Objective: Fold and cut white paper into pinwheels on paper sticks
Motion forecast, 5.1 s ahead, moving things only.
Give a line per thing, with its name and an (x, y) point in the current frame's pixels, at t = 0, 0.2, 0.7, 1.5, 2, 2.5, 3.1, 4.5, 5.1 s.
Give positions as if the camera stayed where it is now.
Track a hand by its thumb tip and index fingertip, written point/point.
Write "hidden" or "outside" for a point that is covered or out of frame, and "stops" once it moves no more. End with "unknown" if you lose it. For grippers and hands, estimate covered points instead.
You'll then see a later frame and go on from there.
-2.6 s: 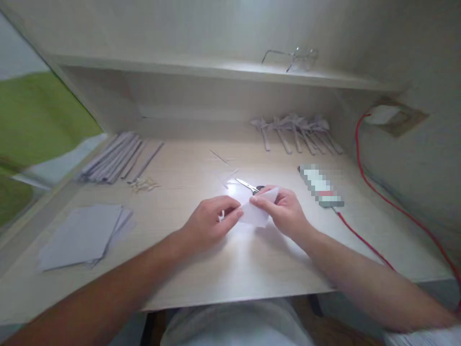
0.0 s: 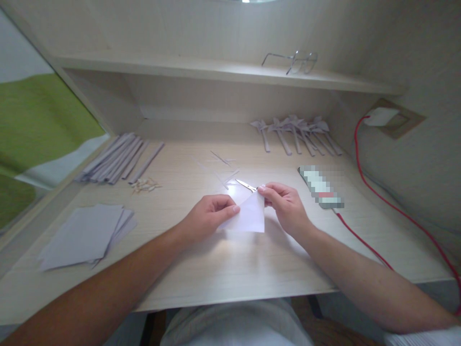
folded white paper: (246, 211) (247, 211) (243, 194) (245, 190) (243, 206) (235, 215) (232, 210) (228, 210) (227, 211)
black-handled scissors: (253, 189) (253, 189) (253, 189) (253, 189) (253, 189) (253, 189) (260, 191) (250, 207) (249, 208)
left hand: (241, 208)/(235, 220) (242, 208)/(233, 220) (234, 193)/(230, 205) (232, 191)/(232, 190) (236, 203)/(232, 210) (238, 203)/(232, 214) (234, 199)/(231, 204) (229, 190)/(225, 201) (228, 189)/(224, 200)
right hand: (258, 188)/(259, 200) (259, 187)/(259, 198) (248, 202)/(253, 215) (253, 197)/(256, 207) (251, 198)/(254, 203) (255, 193)/(257, 196) (267, 196)/(270, 199) (246, 221)/(255, 218) (247, 223)/(256, 217)

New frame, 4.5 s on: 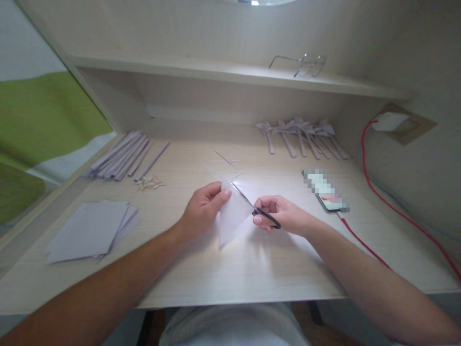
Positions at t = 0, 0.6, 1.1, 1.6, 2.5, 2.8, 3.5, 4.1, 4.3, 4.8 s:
folded white paper: (232, 211) (231, 212) (231, 211) (231, 211) (233, 223) (234, 223) (233, 222) (233, 223) (233, 223) (239, 215)
black-handled scissors: (256, 210) (255, 210) (255, 209) (255, 209) (252, 212) (253, 213) (251, 210) (251, 210) (251, 207) (264, 192)
left hand: (233, 191)/(229, 202) (232, 189)/(228, 201) (232, 189)/(226, 202) (231, 189)/(225, 202) (238, 198)/(232, 211) (234, 191)/(228, 207) (233, 190)/(227, 207) (233, 190)/(228, 206) (233, 191)/(228, 207) (234, 187)/(232, 202)
right hand: (250, 222)/(258, 220) (251, 225)/(259, 219) (250, 224)/(260, 219) (250, 225)/(262, 220) (248, 227)/(256, 221) (248, 227)/(257, 222) (245, 222)/(256, 221) (244, 222)/(256, 222) (244, 219)/(258, 220) (251, 211)/(259, 207)

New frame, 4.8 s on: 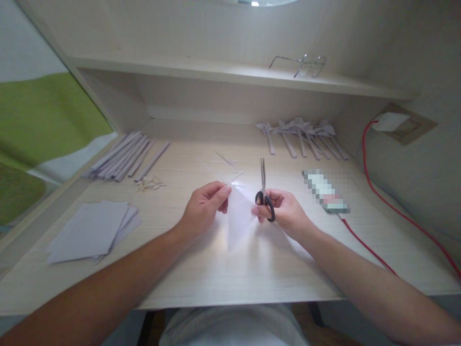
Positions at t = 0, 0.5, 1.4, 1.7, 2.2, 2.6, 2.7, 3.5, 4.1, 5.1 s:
folded white paper: (239, 215) (237, 206) (221, 192) (221, 191) (220, 191) (239, 208) (241, 212) (240, 229) (233, 208) (251, 196)
black-handled scissors: (264, 192) (274, 188) (253, 204) (252, 207) (253, 208) (267, 186) (269, 187) (261, 204) (265, 191) (269, 198)
left hand: (233, 187)/(232, 202) (242, 203)/(246, 201) (230, 190)/(227, 190) (228, 190)/(227, 192) (228, 190)/(226, 191) (237, 211)/(248, 202) (239, 218)/(253, 208) (245, 207)/(242, 212) (233, 193)/(231, 193) (231, 191)/(229, 193)
right hand: (251, 212)/(259, 207) (253, 205)/(259, 204) (247, 221)/(250, 221) (246, 224)/(254, 226) (245, 223)/(264, 229) (257, 198)/(256, 209) (257, 202)/(258, 210) (249, 224)/(259, 225) (267, 206)/(274, 209) (270, 187)/(266, 194)

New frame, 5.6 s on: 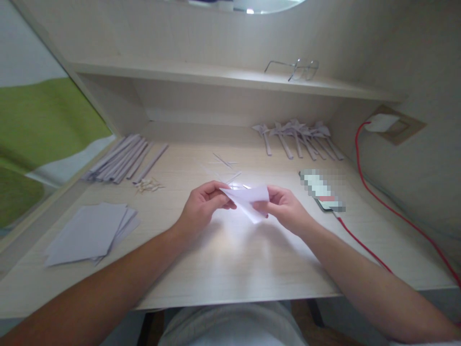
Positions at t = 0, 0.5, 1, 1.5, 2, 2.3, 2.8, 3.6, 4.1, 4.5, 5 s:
folded white paper: (250, 201) (240, 210) (236, 206) (236, 210) (236, 212) (239, 210) (238, 216) (239, 221) (240, 225) (240, 226) (240, 217)
left hand: (231, 197)/(231, 192) (235, 200)/(230, 199) (233, 197)/(226, 191) (235, 198)/(226, 191) (240, 215)/(239, 201) (238, 205)/(239, 209) (240, 207)/(244, 217) (239, 209)/(242, 216) (243, 212)/(243, 219) (244, 213)/(243, 221) (241, 207)/(241, 213)
right hand: (254, 205)/(250, 199) (249, 213)/(247, 189) (265, 221)/(244, 210) (253, 219)/(243, 219) (253, 219)/(244, 221) (247, 220)/(246, 221) (249, 213)/(253, 215) (249, 213)/(254, 221) (248, 215)/(255, 223) (247, 218)/(254, 225) (248, 213)/(251, 205)

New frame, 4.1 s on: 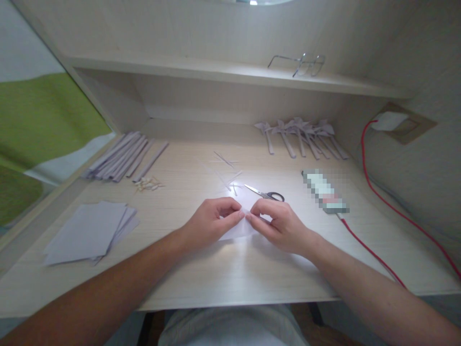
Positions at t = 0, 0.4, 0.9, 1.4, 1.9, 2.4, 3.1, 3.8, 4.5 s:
folded white paper: (241, 226) (241, 227) (241, 218) (241, 210) (243, 210) (250, 203) (255, 216) (253, 207) (251, 205)
left hand: (245, 213)/(244, 221) (245, 215)/(244, 222) (242, 208)/(242, 214) (239, 201)/(238, 204) (240, 207)/(239, 211) (235, 208)/(241, 204) (234, 221)/(250, 214) (243, 211)/(241, 216) (244, 210)/(241, 210)
right hand: (249, 216)/(256, 225) (248, 219)/(255, 227) (250, 214)/(252, 206) (252, 204)/(256, 205) (254, 206)/(258, 206) (259, 213)/(258, 206) (257, 203)/(260, 208) (256, 202)/(255, 205) (253, 204)/(249, 208)

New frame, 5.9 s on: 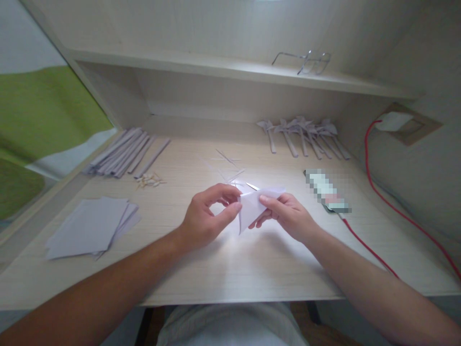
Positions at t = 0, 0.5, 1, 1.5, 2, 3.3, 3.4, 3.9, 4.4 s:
folded white paper: (253, 206) (251, 202) (249, 213) (244, 217) (239, 235) (237, 231) (238, 236) (239, 247) (238, 247)
left hand: (241, 206)/(242, 198) (244, 205)/(243, 210) (243, 212)/(240, 218) (241, 208)/(243, 213) (228, 226)/(234, 220) (223, 250)/(226, 254) (225, 258)/(227, 263) (225, 255)/(237, 244) (225, 256)/(238, 246)
right hand: (259, 199)/(251, 210) (256, 204)/(248, 206) (255, 206)/(255, 203) (255, 212)/(253, 213) (253, 229)/(252, 231) (247, 226)/(247, 229) (247, 227)/(246, 230) (243, 228)/(243, 230) (242, 227)/(242, 229)

